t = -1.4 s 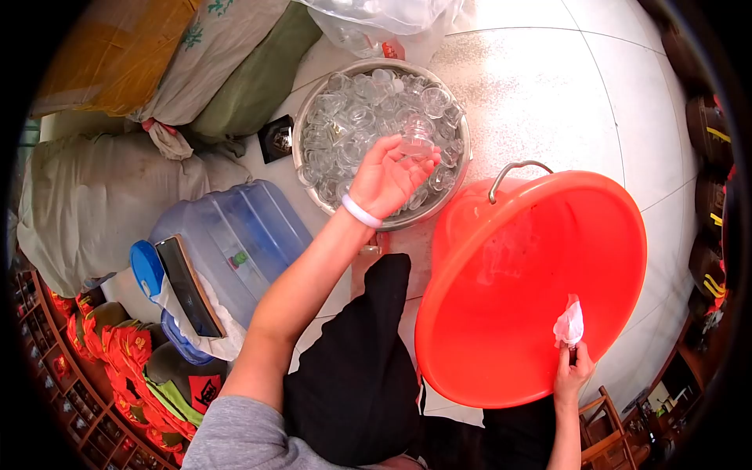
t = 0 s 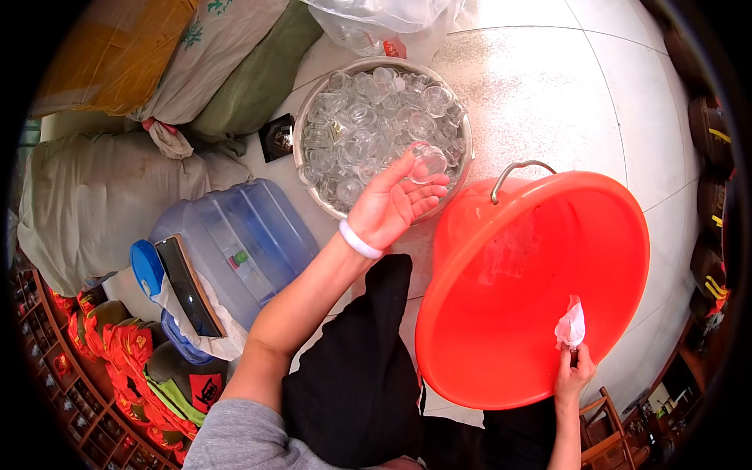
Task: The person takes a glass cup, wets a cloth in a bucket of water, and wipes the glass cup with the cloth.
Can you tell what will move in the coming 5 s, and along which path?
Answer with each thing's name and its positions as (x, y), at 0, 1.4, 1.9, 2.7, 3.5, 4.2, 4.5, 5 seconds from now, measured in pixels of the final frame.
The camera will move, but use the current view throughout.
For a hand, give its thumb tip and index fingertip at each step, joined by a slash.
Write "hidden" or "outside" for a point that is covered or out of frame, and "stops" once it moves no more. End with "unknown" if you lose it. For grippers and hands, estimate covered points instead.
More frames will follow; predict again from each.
small clear glass cup: (427, 163) (424, 181) (430, 181) (448, 150) stops
left hand: (400, 155)/(427, 171) (428, 201)/(423, 162) (429, 191)/(428, 176) (442, 153)/(454, 160) (336, 213)/(328, 207) (316, 177)/(298, 163) (314, 177)/(303, 167) (278, 182)/(297, 174)

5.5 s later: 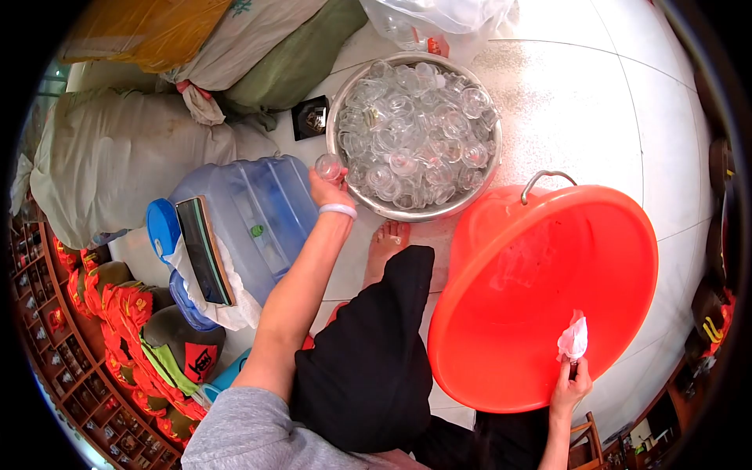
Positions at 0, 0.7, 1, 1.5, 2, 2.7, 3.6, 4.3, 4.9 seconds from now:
red plastic bucket: (541, 296) (541, 295) (541, 295) (540, 294) (541, 296) (571, 332) (569, 328) (583, 358) (576, 373)
white cloth on metal tweezers: (573, 339) (573, 340) (573, 340) (572, 340) (576, 342) (592, 355) (591, 355) (595, 362) (599, 367)
small clear glass cup: (328, 167) (337, 162) (337, 162) (340, 165) (384, 222) hidden hidden hidden hidden
left hand: (309, 168)/(326, 163) (335, 161)/(327, 157) (338, 162)/(326, 158) (345, 163)/(329, 150) (533, 279)/(545, 268) (495, 272)/(499, 260) (508, 311)/(506, 300) (512, 320)/(503, 312) (498, 267)/(503, 258)

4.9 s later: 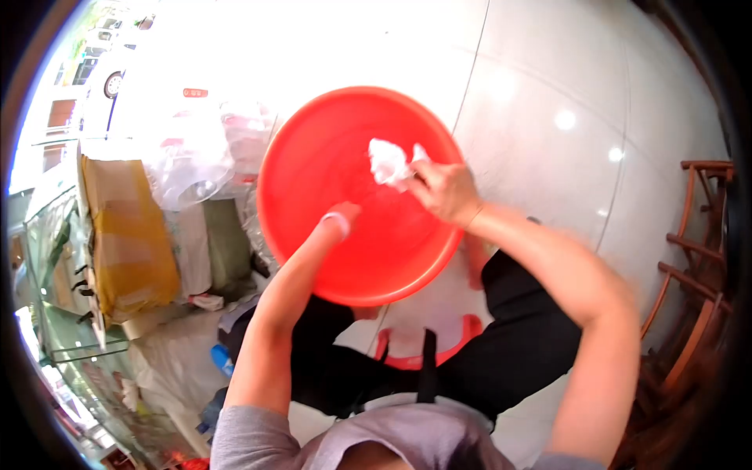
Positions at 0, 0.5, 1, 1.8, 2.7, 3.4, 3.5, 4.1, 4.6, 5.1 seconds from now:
red plastic bucket: (362, 196) (362, 198) (362, 198) (363, 198) (362, 198) (361, 197) (360, 197) (356, 196) (346, 206) (346, 206)
white cloth on metal tweezers: (390, 164) (385, 168) (384, 170) (384, 173) (383, 173) (384, 172) (382, 173) (386, 175) (340, 220) (298, 237)
small clear glass cup: hidden (354, 206) (343, 194) (337, 205) (346, 200) (339, 205) (345, 208) (312, 206) (276, 225) (252, 226)
left hand: (354, 217)/(353, 210) (358, 213)/(360, 208) (338, 190)/(347, 187) (341, 206)/(340, 199) (341, 181)/(341, 204) (346, 202)/(337, 204) (347, 206)/(337, 206) (301, 197)/(312, 201) (282, 233)/(270, 209) (236, 226)/(256, 212)
right hand: (398, 186)/(410, 180) (397, 190)/(409, 180) (396, 188)/(409, 180) (395, 188)/(411, 182) (395, 189)/(410, 183) (395, 188)/(410, 182) (396, 187)/(411, 181) (398, 188)/(408, 183) (353, 237)/(371, 228) (315, 256)/(332, 247)

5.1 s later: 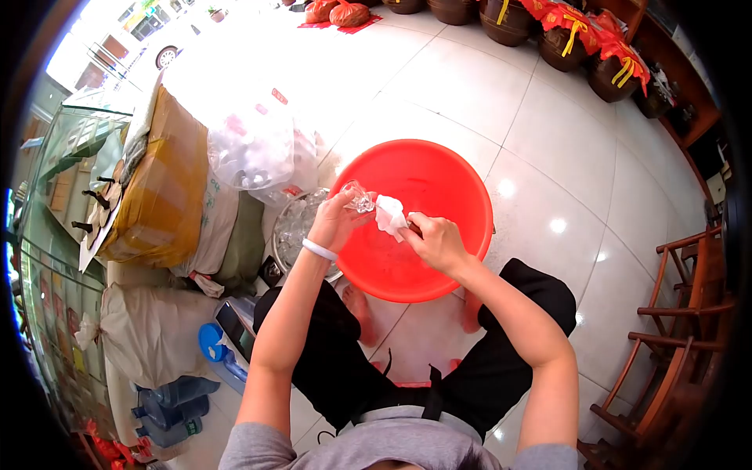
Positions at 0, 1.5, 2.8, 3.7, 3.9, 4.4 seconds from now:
white cloth on metal tweezers: (391, 216) (389, 210) (394, 213) (400, 222) (408, 221) (402, 213)
small clear glass cup: (357, 197) (360, 194) (366, 198) (380, 205) (386, 207) (378, 199)
left hand: (348, 191)/(362, 190) (351, 187)/(362, 187) (357, 189)/(369, 188) (376, 200)/(386, 198) (382, 205)/(391, 202) (369, 194)/(380, 194)
right hand: (401, 232)/(412, 231) (409, 228)/(410, 221) (411, 229)/(410, 223) (417, 232)/(420, 232) (415, 233)/(418, 233) (411, 227)/(405, 238)

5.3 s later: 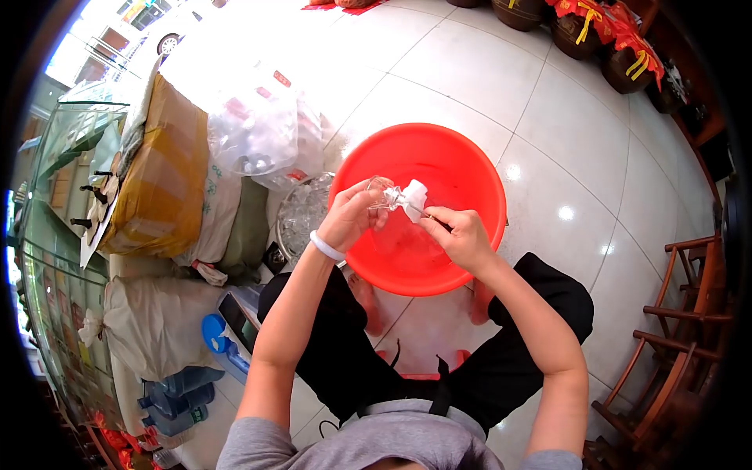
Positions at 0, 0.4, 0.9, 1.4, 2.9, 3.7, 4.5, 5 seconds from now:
white cloth on metal tweezers: (411, 200) (405, 225) (404, 233) (421, 215) (406, 237) (412, 228) (427, 220) (426, 219)
small clear glass cup: (382, 194) (384, 209) (384, 214) (391, 215) (391, 209) (394, 213) (395, 223) (399, 215)
left hand: (373, 185)/(387, 184) (380, 193)/(387, 202) (382, 200)/(392, 198) (388, 194)/(396, 199) (393, 202)/(397, 198) (392, 213)/(403, 196) (391, 205)/(403, 216) (394, 211)/(401, 207)
right hand: (423, 221)/(427, 227) (410, 229)/(418, 241) (414, 231)/(417, 229) (408, 230)/(419, 250) (415, 219)/(429, 251) (419, 228)/(427, 251) (419, 232)/(429, 247) (423, 227)/(428, 242)

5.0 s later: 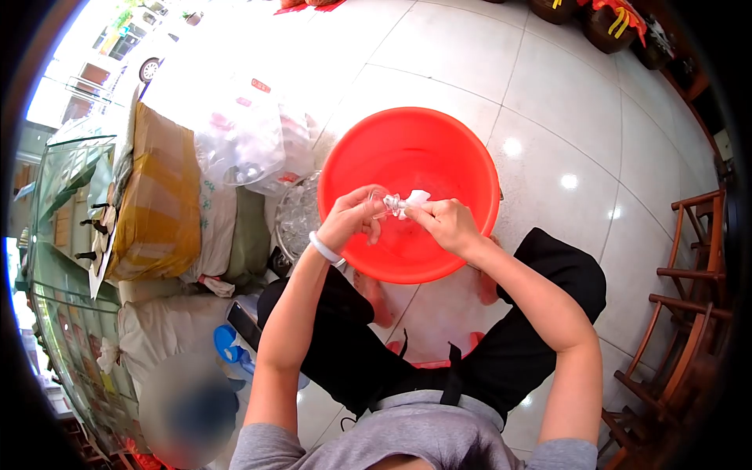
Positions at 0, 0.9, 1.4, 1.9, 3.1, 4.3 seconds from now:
white cloth on metal tweezers: (412, 203) (403, 209) (408, 205) (410, 204) (416, 202) (410, 219)
left hand: (376, 200)/(385, 195) (374, 193)/(380, 183) (380, 206)/(380, 175) (373, 191)/(383, 181) (370, 192)/(378, 177) (368, 187)/(381, 195)

